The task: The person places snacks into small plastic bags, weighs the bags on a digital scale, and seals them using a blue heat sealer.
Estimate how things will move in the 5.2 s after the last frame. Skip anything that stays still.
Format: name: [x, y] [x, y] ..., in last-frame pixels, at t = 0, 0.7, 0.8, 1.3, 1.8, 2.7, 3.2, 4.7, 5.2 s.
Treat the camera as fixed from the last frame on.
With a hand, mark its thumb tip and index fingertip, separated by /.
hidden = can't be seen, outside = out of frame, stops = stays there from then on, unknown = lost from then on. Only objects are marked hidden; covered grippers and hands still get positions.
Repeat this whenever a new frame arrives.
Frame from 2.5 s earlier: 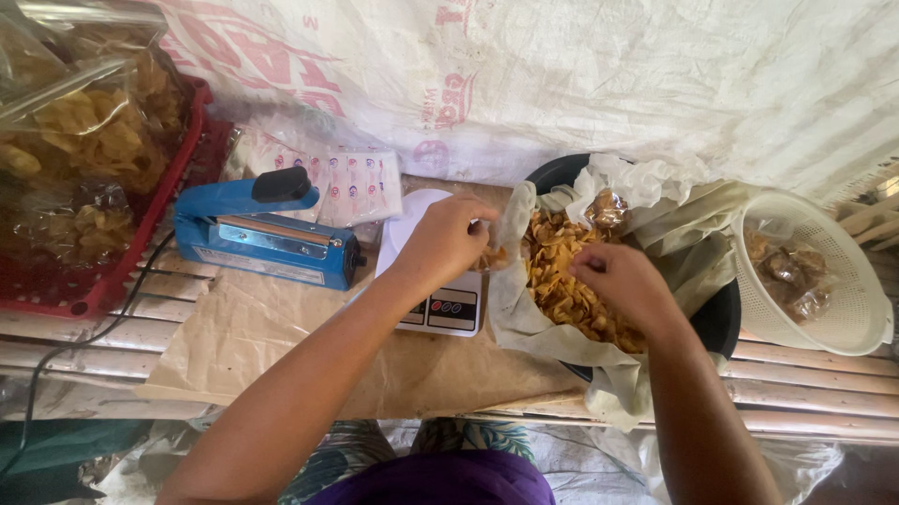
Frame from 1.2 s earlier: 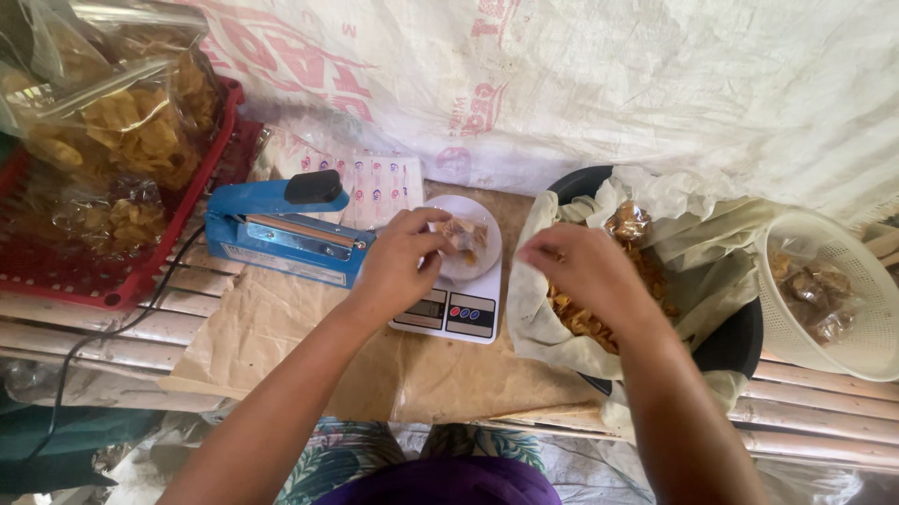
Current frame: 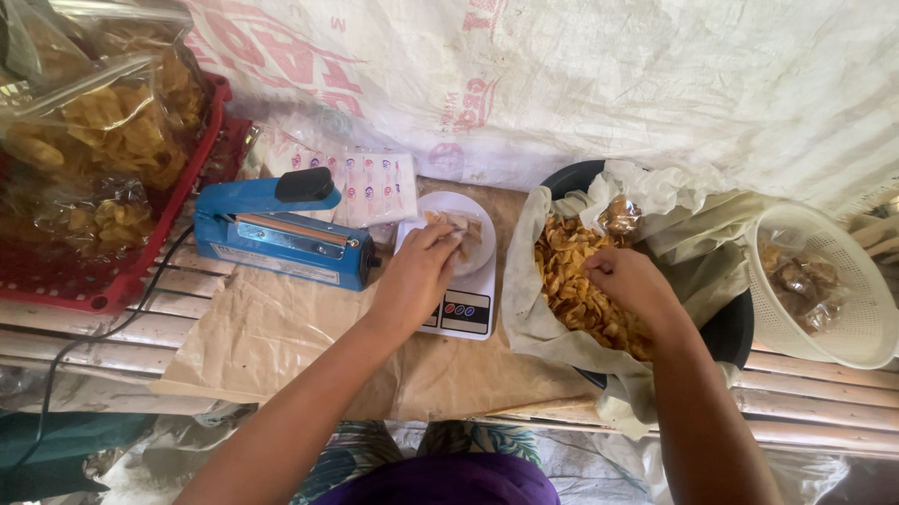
small clear bag of chips: [461, 233] [477, 242] [479, 239] [482, 238] [483, 238] [488, 234] [470, 218] [458, 234] [471, 252]
single yellow chip: hidden hidden hidden [570, 229] [555, 223] [522, 211] hidden hidden hidden
left hand: [451, 262]/[459, 236] [461, 225]/[476, 209] [462, 219]/[478, 203] [465, 217]/[482, 203] [465, 217]/[480, 201] [473, 216]/[488, 201] [453, 223]/[472, 203] [420, 242]/[428, 227] [436, 229]/[435, 222]
right hand: [586, 271]/[587, 266] [586, 255]/[589, 249] [583, 253]/[583, 239] [570, 233]/[572, 230] [530, 204]/[530, 196] [534, 212]/[528, 196] [482, 208]/[483, 190] [502, 248]/[498, 234] [508, 239]/[512, 239]

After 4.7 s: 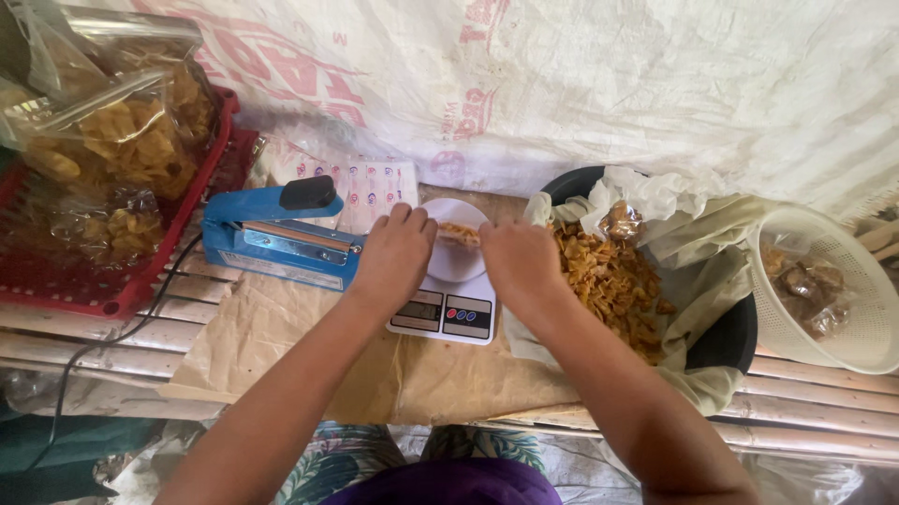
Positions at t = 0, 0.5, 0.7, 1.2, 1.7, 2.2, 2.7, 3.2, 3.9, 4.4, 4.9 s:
small clear bag of chips: [458, 234] [471, 251] [470, 248] [477, 239] [468, 253] [475, 229] [462, 219] [457, 220] [452, 225] [451, 244] [432, 256]
left hand: [421, 243]/[429, 228] [437, 229]/[436, 222] [444, 244]/[437, 233] [436, 241]/[436, 231] [448, 240]/[440, 230] [470, 196]/[439, 141] [436, 188]/[433, 193] [422, 188]/[426, 195] [423, 196]/[420, 202] [416, 205]/[418, 213] [399, 216]/[403, 224]
right hand: [501, 247]/[498, 234] [507, 238]/[511, 238] [496, 241]/[514, 243] [501, 241]/[515, 243] [508, 235]/[513, 230] [506, 203]/[493, 194] [503, 206]/[495, 199] [502, 201]/[497, 201] [486, 200]/[478, 193] [494, 204]/[474, 200] [464, 222]/[448, 218]

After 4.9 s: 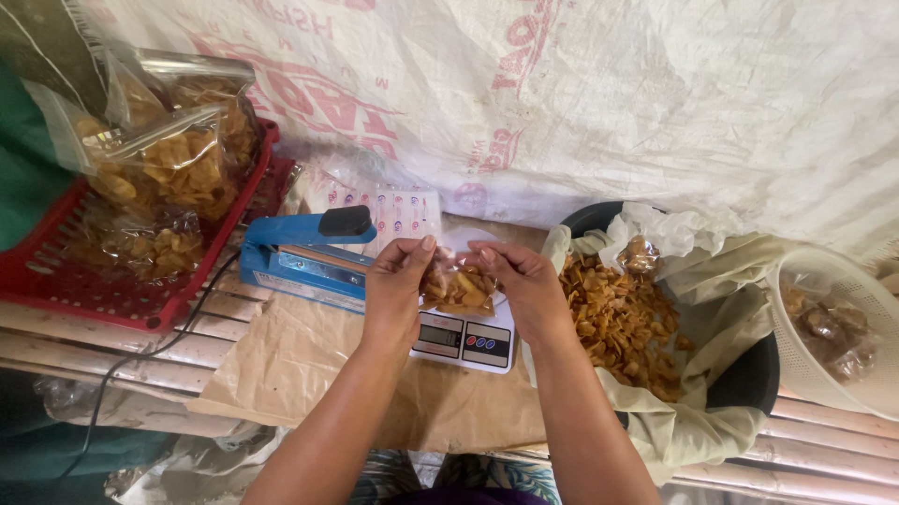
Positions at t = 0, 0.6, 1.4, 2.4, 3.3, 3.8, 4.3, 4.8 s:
small clear bag of chips: [458, 282] [446, 276] [456, 283] [390, 227] [328, 260] [340, 263] [329, 248] [328, 237]
left hand: [429, 243]/[432, 250] [408, 247]/[411, 254] [421, 251]/[424, 255] [343, 287]/[355, 286] [325, 277]/[312, 266] [333, 278]/[312, 259] [335, 279]/[306, 263] [342, 282]/[307, 262]
right hand: [490, 251]/[475, 246] [484, 290]/[480, 283] [498, 277]/[493, 261] [421, 211]/[419, 200] [369, 292]/[342, 277] [357, 238]/[341, 207] [362, 268]/[345, 242] [366, 269]/[349, 245]

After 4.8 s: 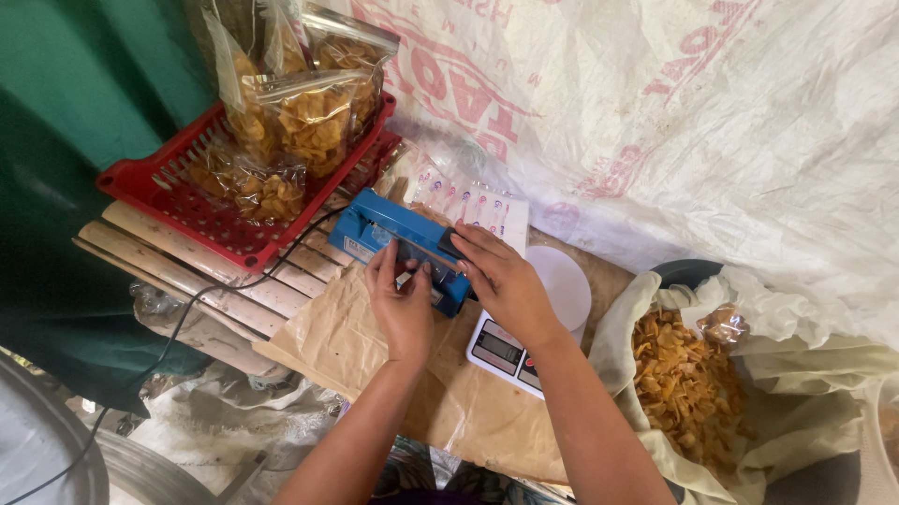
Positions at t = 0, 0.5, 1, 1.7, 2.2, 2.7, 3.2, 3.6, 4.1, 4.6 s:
small clear bag of chips: [424, 220] [430, 219] [434, 217] [435, 222] [432, 250] [428, 249] [494, 285] [536, 308] stops
left hand: [425, 267]/[397, 239] [425, 268]/[394, 240] [401, 267]/[383, 256] [423, 263]/[407, 247] [425, 249]/[408, 236] [422, 263]/[406, 249] [501, 280]/[481, 258] [540, 323]/[516, 273] [530, 324]/[504, 279] [529, 313]/[502, 271]
right hand: [462, 264]/[452, 236] [462, 267]/[454, 241] [468, 269]/[458, 243] [468, 274]/[458, 245] [471, 248]/[455, 220] [467, 242]/[457, 210] [515, 284]/[513, 259] [586, 290]/[560, 283] [579, 310]/[569, 307] [582, 296]/[574, 294]

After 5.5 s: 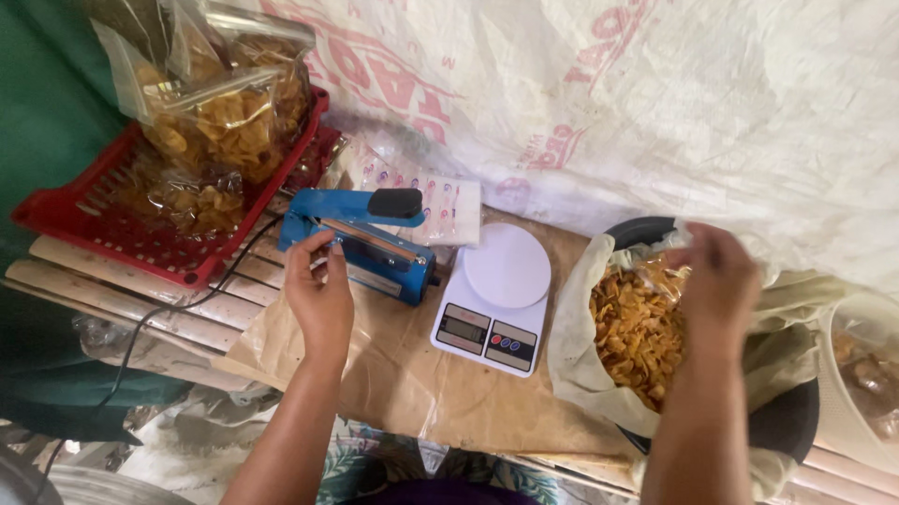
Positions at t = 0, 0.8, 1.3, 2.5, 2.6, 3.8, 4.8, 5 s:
blue heat sealer: [358, 245] [351, 249] [349, 246] [330, 230] [328, 230] [326, 228] [336, 237] [333, 243]
left hand: [336, 252]/[332, 241] [339, 255]/[334, 241] [327, 262]/[315, 247] [335, 263]/[367, 243] [334, 263]/[366, 244] [330, 263]/[362, 247] [346, 272]/[378, 254] [355, 280]/[382, 268]
right hand: [693, 246]/[687, 232] [422, 232]/[422, 209] [419, 295]/[430, 240] [416, 284]/[413, 256] [415, 283]/[411, 261] [410, 281]/[406, 266] [380, 303]/[409, 234] [383, 306]/[407, 237]

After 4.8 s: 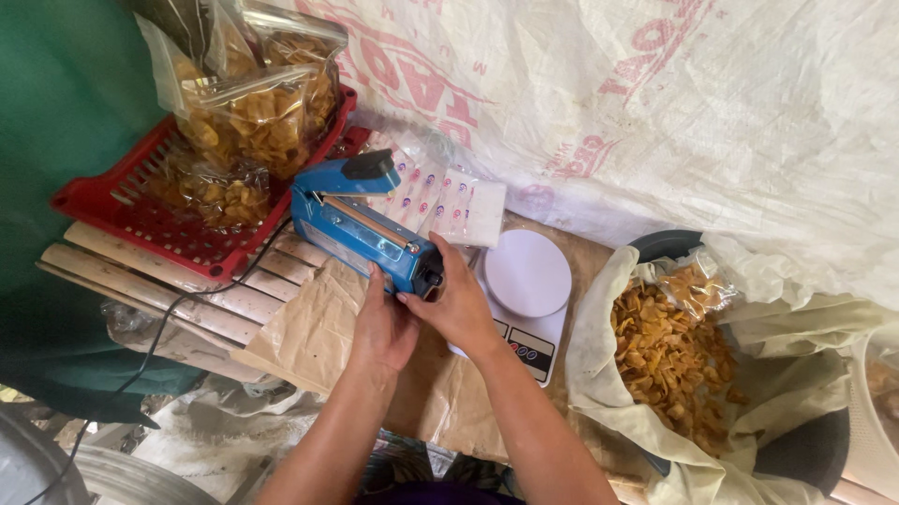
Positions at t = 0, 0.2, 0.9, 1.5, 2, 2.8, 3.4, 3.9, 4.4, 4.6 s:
blue heat sealer: [364, 231] [359, 237] [347, 224] [364, 233] [374, 238] stops
clear plastic wrapper with red and blue print: [435, 195] [435, 195] [435, 195] [435, 195] [435, 195] [453, 193] [539, 206] [547, 263] [585, 229] [587, 223]
left hand: [369, 266]/[402, 251] [377, 275]/[405, 266] [354, 271]/[387, 269] [380, 284]/[409, 280] [426, 330]/[430, 303] [449, 287]/[448, 265] [499, 212]/[523, 206] [519, 225]/[529, 250] [555, 269]/[552, 246] [547, 318]/[549, 297]
right hand: [400, 300]/[435, 234] [403, 304]/[432, 236] [417, 296]/[422, 277] [402, 306]/[432, 234] [445, 287]/[462, 236] [474, 216]/[483, 211] [552, 283]/[550, 240] [576, 249]/[577, 234] [607, 237]/[602, 220] [612, 239]/[613, 205]

